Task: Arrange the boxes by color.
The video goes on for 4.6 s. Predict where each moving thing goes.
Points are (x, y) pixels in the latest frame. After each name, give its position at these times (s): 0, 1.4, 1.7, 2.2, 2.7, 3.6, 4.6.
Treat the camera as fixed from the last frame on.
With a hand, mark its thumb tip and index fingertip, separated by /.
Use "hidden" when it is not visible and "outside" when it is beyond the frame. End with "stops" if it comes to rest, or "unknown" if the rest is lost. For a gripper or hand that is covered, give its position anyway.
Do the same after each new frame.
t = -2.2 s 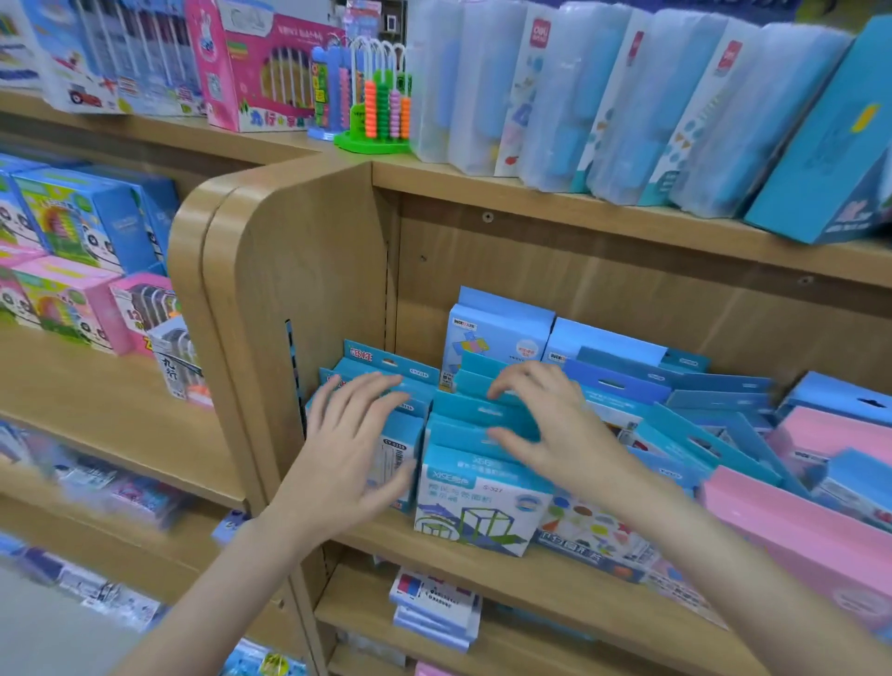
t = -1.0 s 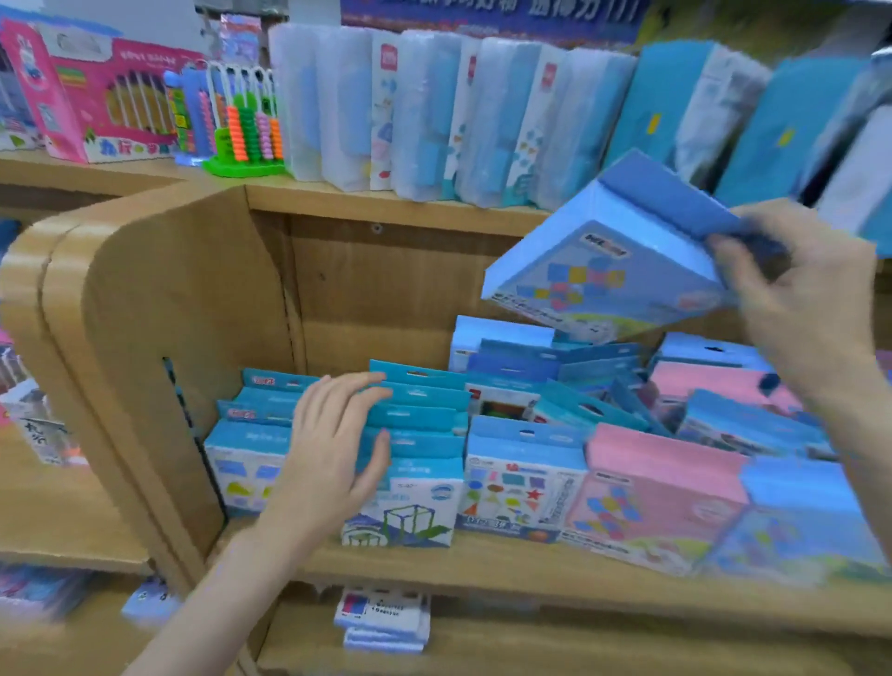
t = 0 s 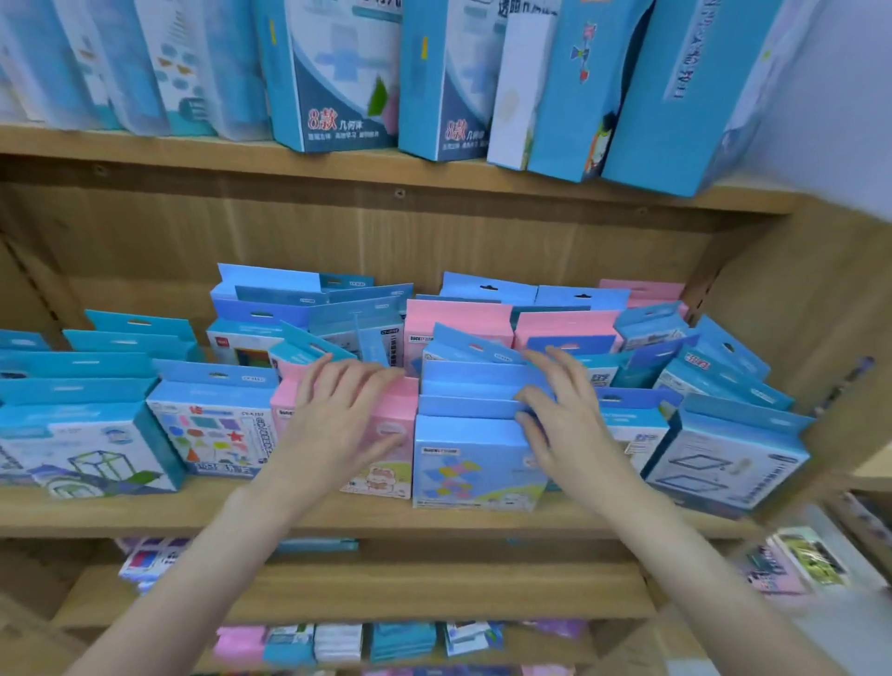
blue box with colorful shapes: (471, 348) (485, 261) (497, 233) (738, 401) (552, 424) (193, 450) (204, 443)
left hand: (405, 428)/(392, 371) (407, 395)/(404, 355) (358, 404)/(360, 371) (486, 418)/(496, 387) (368, 430)/(366, 381) (72, 432)/(86, 413) (88, 332)/(105, 328)
right hand: (522, 405)/(525, 413) (537, 190)/(532, 193) (576, 169)/(567, 176) (804, 318)/(778, 322) (560, 331)/(566, 349) (211, 389)/(225, 392) (238, 317)/(246, 308)

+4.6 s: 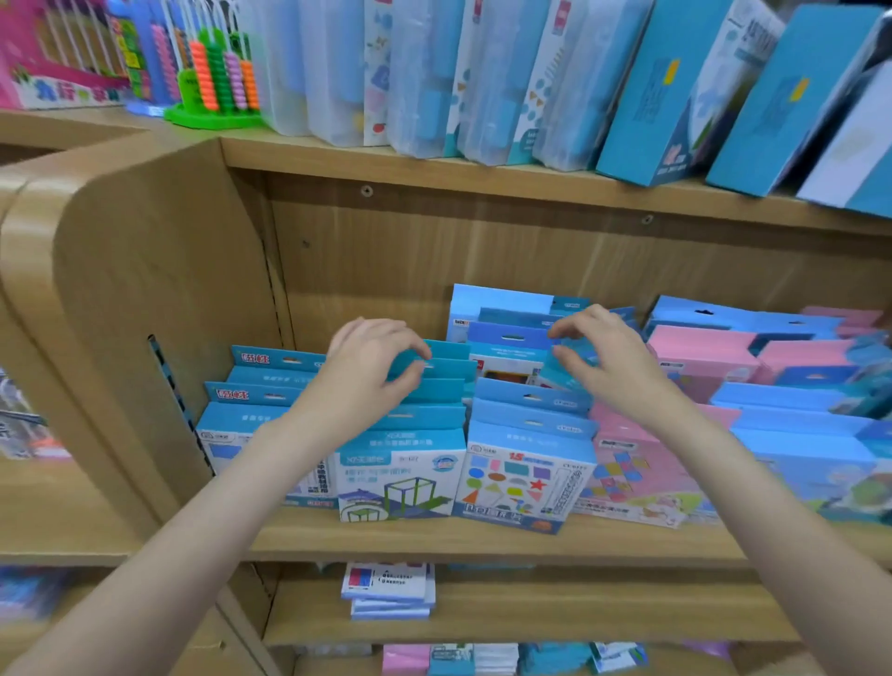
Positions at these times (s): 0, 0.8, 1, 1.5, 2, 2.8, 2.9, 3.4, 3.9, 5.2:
Deli box with green disc window: (509, 354) (505, 363) (508, 352) (474, 274) (754, 297) outside outside outside outside (880, 500)
teal Deli box with cube frame picture: (564, 371) (564, 371) (564, 371) (564, 371) (564, 371) (564, 371) (564, 371) (564, 371) (564, 371) (597, 354)
left hand: (418, 358)/(426, 354) (409, 357)/(407, 357) (405, 359)/(406, 357) (299, 346)/(319, 341) (448, 364)/(461, 358) (852, 448)/(836, 399) (850, 446)/(829, 396) (826, 465)/(795, 408) (828, 470)/(806, 411) (611, 424)/(582, 393)
right hand: (551, 345)/(548, 335) (512, 332)/(524, 333) (505, 316)/(517, 317) (492, 227)/(499, 230) (811, 212)/(809, 210) outside outside outside (873, 485)/(857, 422) (610, 318)/(619, 324)

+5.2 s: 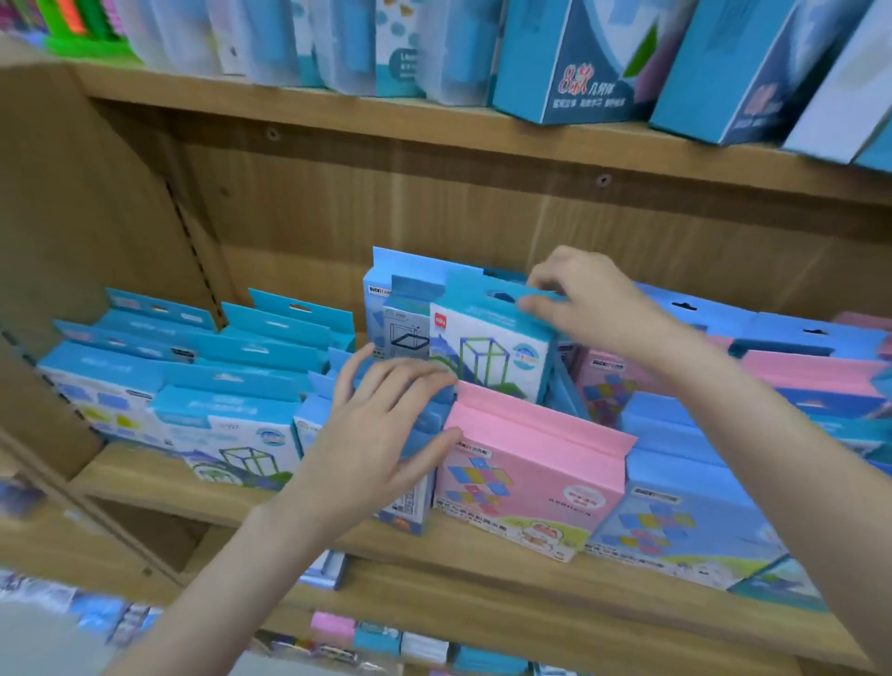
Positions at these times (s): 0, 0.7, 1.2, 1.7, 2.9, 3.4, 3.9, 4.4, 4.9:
teal Deli box with cube frame picture: (491, 339) (411, 201) (194, 461) (240, 461) (256, 441) stops
gray-blue box with parallelogram frames: (410, 323) (410, 323) (410, 323) (410, 323) (410, 323) (435, 327) (410, 252) (418, 226) (661, 268)
left hand: (458, 421)/(450, 381) (193, 383)/(220, 345) (62, 397)/(115, 360) (131, 426)/(153, 376) (177, 403)/(197, 343) (200, 353)/(239, 364) (118, 321)/(161, 316) (141, 337)/(174, 302) (310, 378)/(343, 340)
right hand: (514, 297)/(529, 306) (491, 165)/(483, 180) (200, 396)/(238, 410) (266, 403)/(286, 398) (276, 344)/(298, 342) (449, 293)/(450, 285) (441, 209)/(452, 200) (471, 192)/(477, 180) (807, 271)/(808, 257)

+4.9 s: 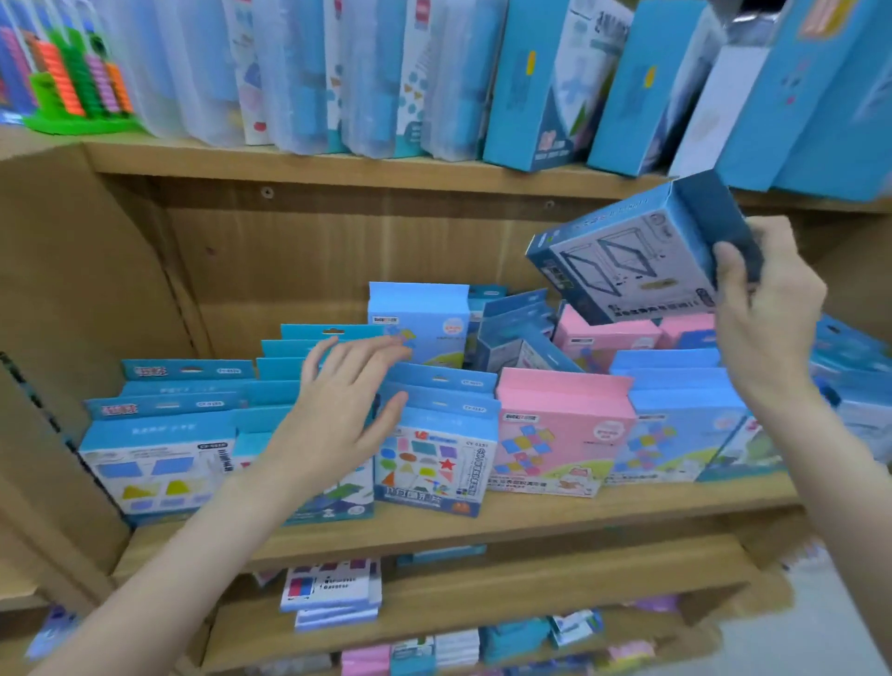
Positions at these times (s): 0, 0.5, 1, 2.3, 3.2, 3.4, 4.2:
gray-blue box with parallelogram frames: (638, 258) (785, 307) outside (869, 421) stops
teal box with blue and yellow quadrilaterals: hidden hidden outside (844, 353) outside outside (520, 437)
left hand: (402, 388)/(412, 354) (569, 389)/(568, 335) (727, 414)/(729, 362) (869, 418)/(845, 354) (855, 386)/(823, 356) (767, 410)/(751, 386) (333, 451)/(335, 402)
right hand: (725, 246)/(720, 239) (867, 267)/(879, 270) outside (868, 351)/(850, 344) outside outside (499, 337)/(475, 341)

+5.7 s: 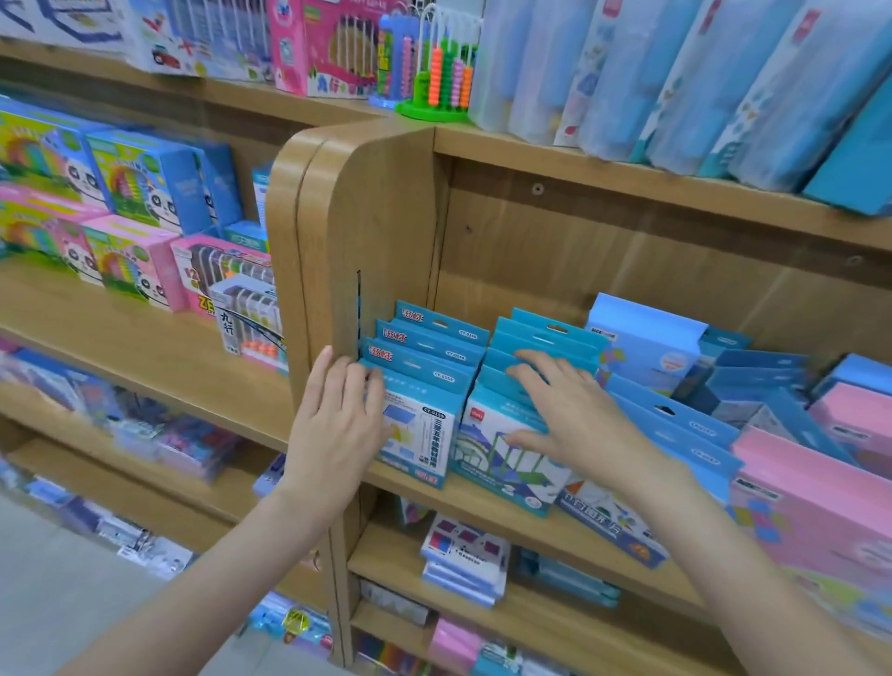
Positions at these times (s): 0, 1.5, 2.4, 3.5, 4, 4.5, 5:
light blue tangram box: (641, 344) (739, 266) outside outside stops
blue box with colorful shapes: (794, 425) (794, 425) (794, 425) (825, 451) (878, 340) (822, 343) (666, 382)
left hand: (372, 436)/(353, 376) (568, 376)/(550, 349) (887, 509)/(867, 481) (827, 483)/(772, 433) (807, 485)/(767, 441) (672, 454)/(683, 396) (638, 450)/(639, 376)
right hand: (496, 431)/(496, 358) (857, 236)/(854, 227) outside (827, 419)/(785, 434) outside (869, 273)/(838, 277) (670, 363)/(664, 366)

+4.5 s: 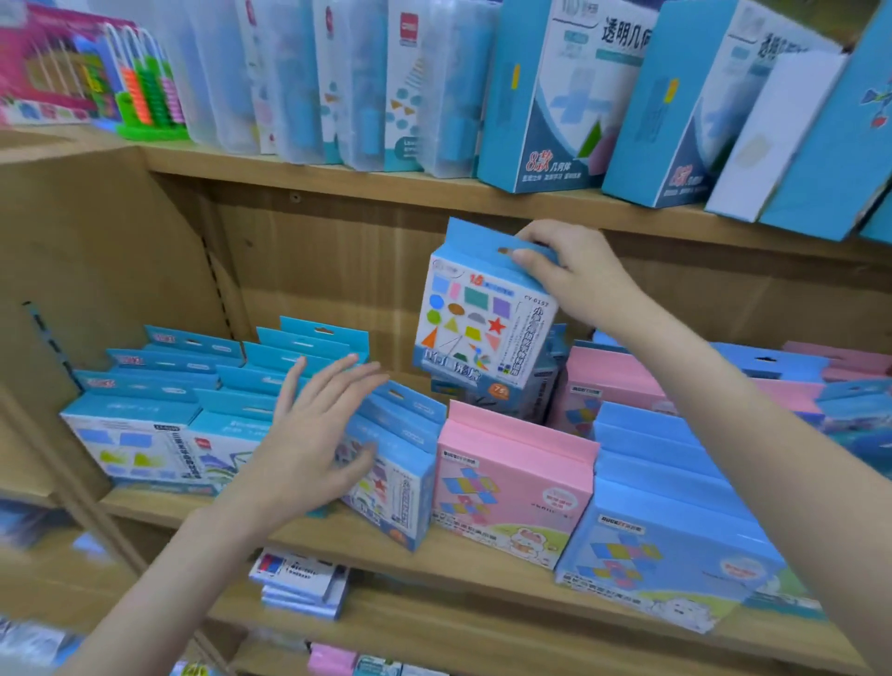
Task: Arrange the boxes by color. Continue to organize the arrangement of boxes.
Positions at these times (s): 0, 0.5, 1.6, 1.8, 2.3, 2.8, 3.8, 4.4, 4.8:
blue box with colorful shapes: (484, 314) (411, 369) stops
teal box with blue and yellow quadrilaterals: (465, 339) (465, 339) (454, 332) (429, 303) (390, 237) (218, 249) (200, 322) (214, 321) (214, 321)
gray-blue box with parallelogram frames: (488, 394) (488, 394) (488, 394) (488, 394) (488, 394) (488, 394) (488, 394) (497, 377) (512, 345)
left hand: (372, 438)/(392, 381) (347, 441)/(357, 368) (377, 452)/(385, 374) (377, 452)/(383, 374) (193, 445)/(205, 379) (75, 468)/(90, 387) (131, 468)/(134, 403) (316, 417)/(337, 374) (365, 439)/(369, 402)
right hand: (511, 245)/(507, 251) (422, 350)/(424, 353) (479, 301)/(461, 295) (452, 272)/(448, 254) (437, 169)/(428, 144) (277, 179)/(262, 188) (219, 313)/(205, 324) (503, 358)/(508, 345) (530, 305)/(543, 314)

